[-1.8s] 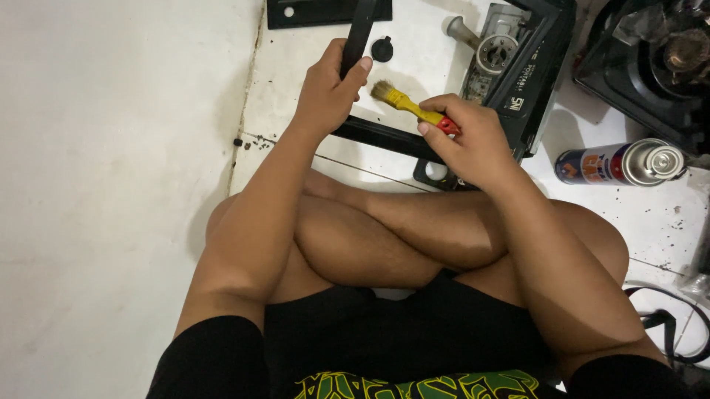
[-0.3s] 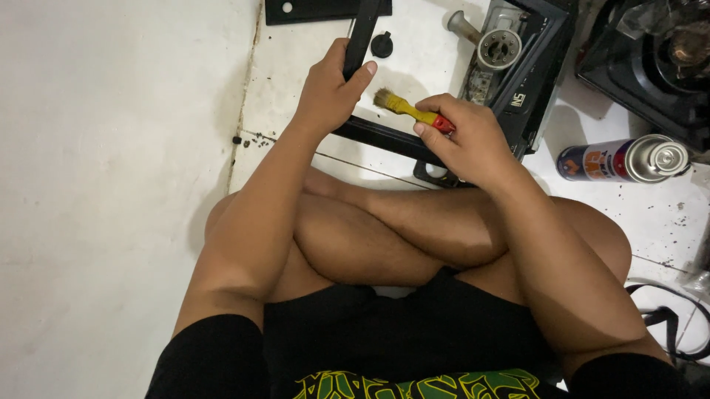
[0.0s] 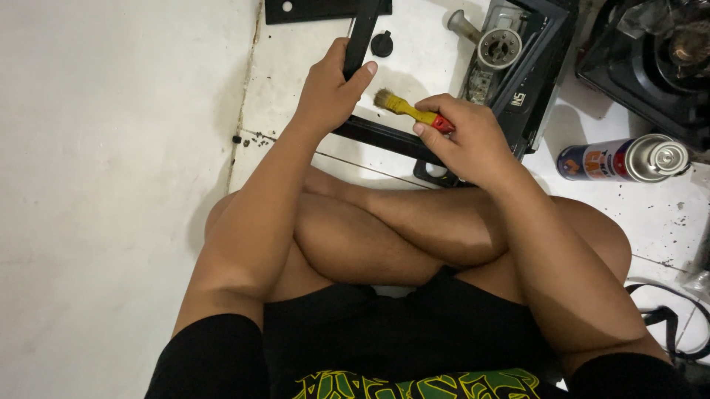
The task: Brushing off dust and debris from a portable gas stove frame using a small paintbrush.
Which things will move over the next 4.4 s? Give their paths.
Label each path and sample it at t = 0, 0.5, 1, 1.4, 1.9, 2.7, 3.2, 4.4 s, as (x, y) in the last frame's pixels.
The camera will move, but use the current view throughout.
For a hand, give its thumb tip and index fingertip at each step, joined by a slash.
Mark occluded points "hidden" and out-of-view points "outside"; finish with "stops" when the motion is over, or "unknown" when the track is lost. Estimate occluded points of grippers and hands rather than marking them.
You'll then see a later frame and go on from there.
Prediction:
small yellow paintbrush with red tip: (413, 111) (413, 114) (413, 115) (413, 116) (415, 100) (425, 74) (417, 90) (401, 125)
right hand: (422, 129)/(421, 105) (421, 130)/(421, 110) (421, 132)/(420, 109) (421, 132)/(420, 109) (427, 122)/(427, 97) (447, 108)/(446, 81) (435, 116)/(435, 90) (421, 136)/(417, 116)

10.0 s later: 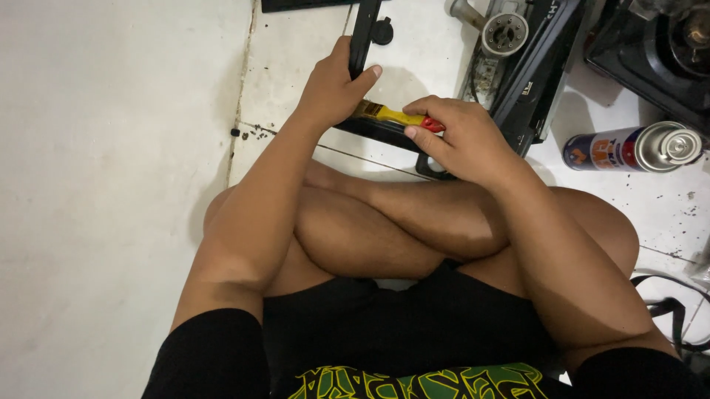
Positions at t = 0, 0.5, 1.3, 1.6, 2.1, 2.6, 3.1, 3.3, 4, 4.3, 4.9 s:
left hand: (375, 69)/(360, 54) (374, 71)/(360, 56) (373, 78)/(359, 70) (375, 80)/(359, 71) (376, 80)/(361, 73) (376, 82)/(360, 72) (377, 82)/(361, 74) (377, 82)/(362, 74) (374, 84)/(366, 78) (374, 83)/(366, 78) (367, 75)/(368, 52)

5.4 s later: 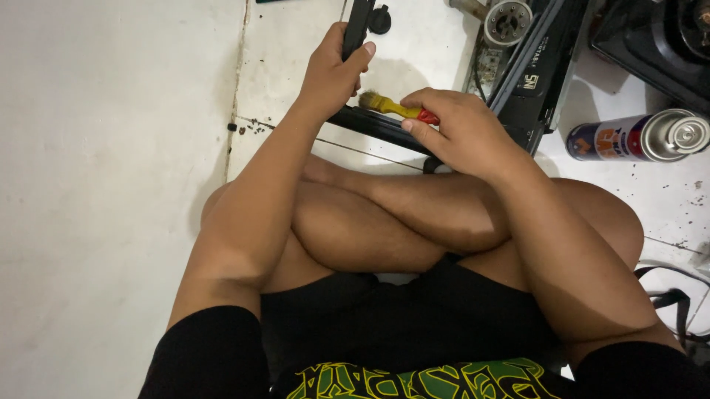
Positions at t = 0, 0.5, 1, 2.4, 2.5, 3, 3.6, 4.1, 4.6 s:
left hand: (368, 49)/(363, 36) (359, 38)/(357, 33) (366, 45)/(359, 35) (371, 54)/(361, 40) stops

